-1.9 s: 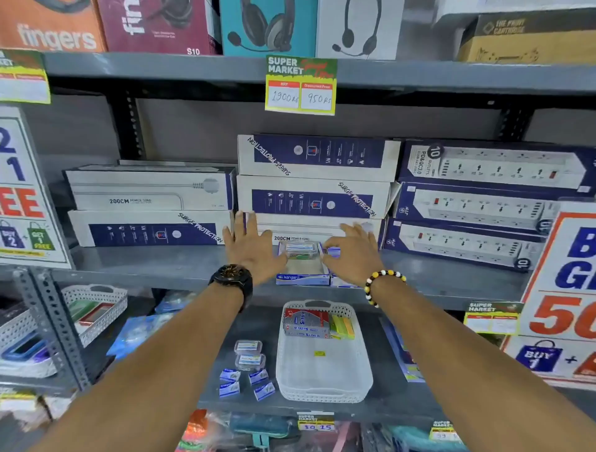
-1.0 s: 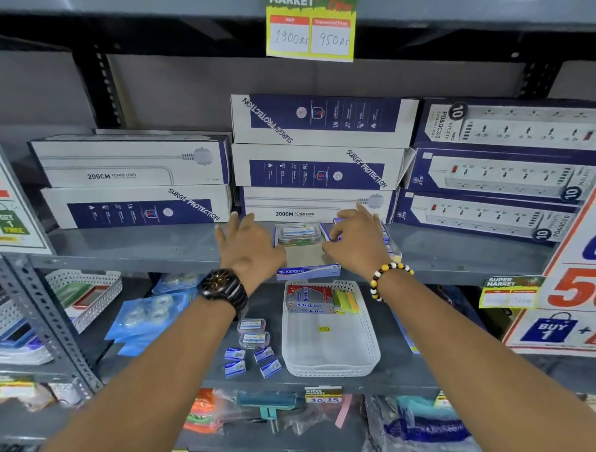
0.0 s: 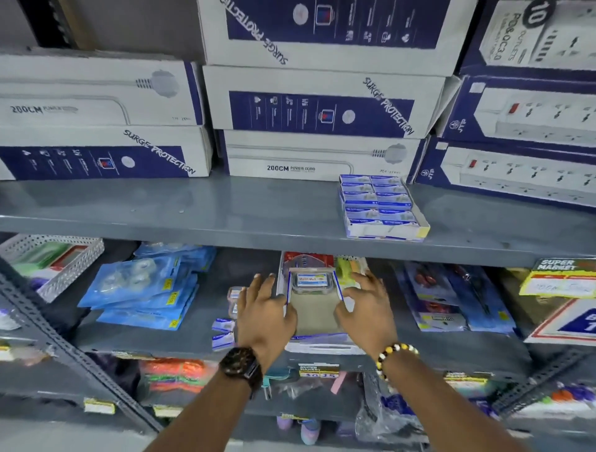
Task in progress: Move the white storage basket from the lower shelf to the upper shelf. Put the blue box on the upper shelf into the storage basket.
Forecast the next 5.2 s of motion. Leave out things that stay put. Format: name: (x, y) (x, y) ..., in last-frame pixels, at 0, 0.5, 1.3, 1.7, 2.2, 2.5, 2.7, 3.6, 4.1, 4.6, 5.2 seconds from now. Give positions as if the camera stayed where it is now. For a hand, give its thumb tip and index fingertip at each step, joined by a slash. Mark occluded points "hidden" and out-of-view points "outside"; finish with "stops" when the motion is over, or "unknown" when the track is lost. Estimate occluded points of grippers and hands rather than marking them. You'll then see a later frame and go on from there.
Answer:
blue display box of staple packs: (380, 207) (380, 207) (380, 207) (380, 207) (384, 205) (382, 205) (380, 208) (383, 337) (354, 315) (345, 310) (346, 314)
left hand: (289, 310)/(284, 311) (287, 307)/(284, 303) (327, 324)/(298, 284) (375, 236)/(335, 211) (349, 215)/(337, 222) (343, 210)/(345, 216) (342, 209)/(344, 219) (347, 352)/(344, 369) (334, 321)/(336, 329) (329, 315)/(329, 319) (322, 313)/(307, 287)
right hand: (342, 308)/(342, 304) (326, 310)/(328, 312) (343, 330)/(345, 299) (417, 248)/(419, 221) (420, 211)/(426, 224) (412, 210)/(428, 225) (413, 209)/(411, 220) (433, 354)/(432, 372) (382, 323)/(379, 331) (368, 314)/(366, 319) (372, 312)/(370, 291)

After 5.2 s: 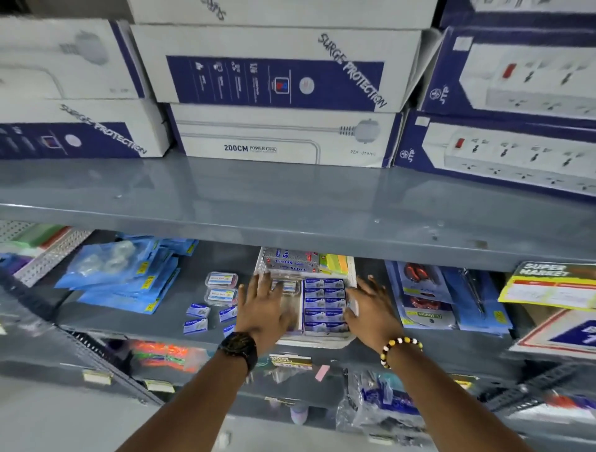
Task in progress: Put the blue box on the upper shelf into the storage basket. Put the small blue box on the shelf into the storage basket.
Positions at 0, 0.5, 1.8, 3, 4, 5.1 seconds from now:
small blue staple box: (195, 326) hidden (262, 295) hidden hidden hidden
small blue staple box: (229, 331) (229, 331) (229, 331) (229, 331) (267, 294) (294, 307)
left hand: (290, 305)/(279, 277) (209, 328)/(197, 299) (197, 327)/(186, 298) stops
right hand: (345, 306)/(347, 283) (283, 302)/(285, 279) (261, 303)/(263, 288) (235, 324)/(237, 307) (266, 301)/(269, 287) (278, 311)/(281, 294)

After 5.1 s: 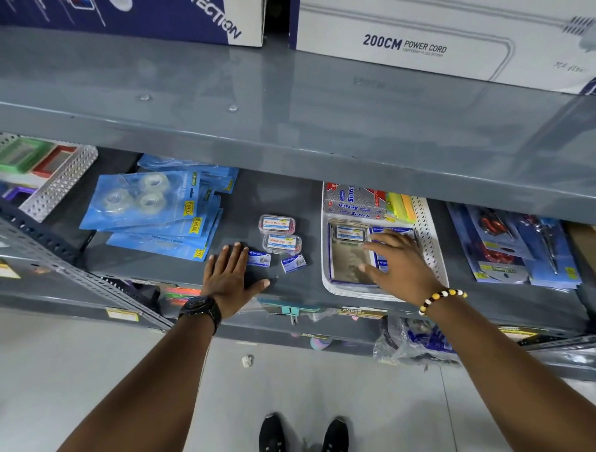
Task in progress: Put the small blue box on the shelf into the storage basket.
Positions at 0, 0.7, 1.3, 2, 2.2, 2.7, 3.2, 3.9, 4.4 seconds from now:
small blue staple box: (293, 263) (290, 264) (355, 235) (414, 256) hidden hidden hidden hidden hidden
small blue staple box: (259, 259) (259, 259) (259, 259) (259, 259) (259, 259) (259, 259) (266, 260) (391, 257) (419, 279)
left hand: (266, 277)/(244, 245) (265, 280)/(244, 246) (266, 279)/(243, 245) (266, 279)/(244, 245) (267, 279)/(244, 245) (266, 280)/(255, 247) (266, 281)/(250, 247) stops
right hand: (364, 266)/(363, 245) (301, 270)/(291, 258) (363, 247)/(357, 228) (423, 275)/(411, 257) (411, 265)/(400, 236) (285, 267)/(287, 254) (274, 266)/(273, 254) (399, 267)/(398, 251) (429, 285)/(422, 271)

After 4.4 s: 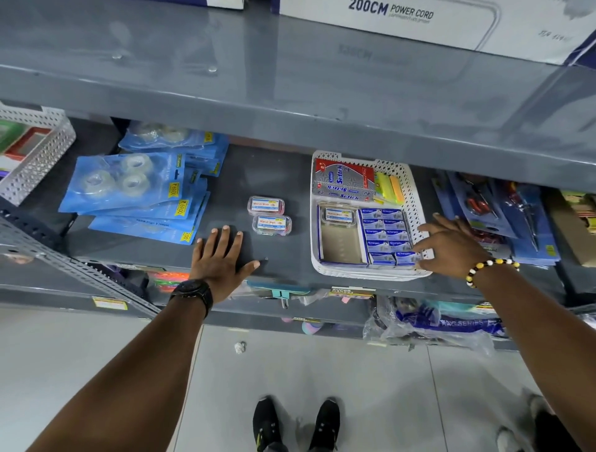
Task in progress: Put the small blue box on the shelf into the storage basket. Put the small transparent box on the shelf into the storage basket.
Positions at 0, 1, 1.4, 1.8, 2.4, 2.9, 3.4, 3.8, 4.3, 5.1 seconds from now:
small transparent plastic box: (272, 225) (272, 225) (270, 227) (327, 209) (341, 234) hidden hidden hidden hidden (340, 230)
small transparent plastic box: (265, 206) (265, 206) (265, 206) (265, 206) (265, 206) (265, 206) (263, 206) (287, 196) (347, 231) (342, 250)
right hand: (416, 264)/(410, 250) (293, 225)/(298, 200) (278, 236)/(279, 209) (329, 224)/(334, 197) (342, 242)/(351, 204) (286, 215)/(288, 189) (266, 219)/(267, 201) (287, 211)/(292, 188) (345, 247)/(348, 220) (349, 264)/(346, 226)

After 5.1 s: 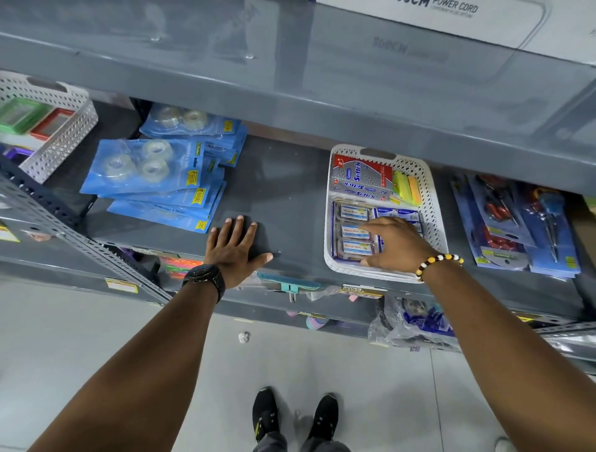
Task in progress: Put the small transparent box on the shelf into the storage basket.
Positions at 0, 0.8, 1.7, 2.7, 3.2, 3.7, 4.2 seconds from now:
open shallow cardboard box with blue edges: (354, 233) (379, 231) (371, 224) (360, 222) (360, 222) (361, 226) (372, 225)
left hand: (269, 253)/(253, 221) (354, 258)/(352, 237) (353, 251)/(355, 239) (386, 257)/(390, 238) (397, 254)/(394, 253) (364, 261)/(371, 236) (378, 240)/(388, 235)
right hand: (363, 262)/(362, 224) (380, 262)/(381, 244) (382, 252)/(380, 250) (422, 262)/(410, 244) (426, 262)/(422, 260) (408, 269)/(394, 238) (402, 268)/(392, 238)

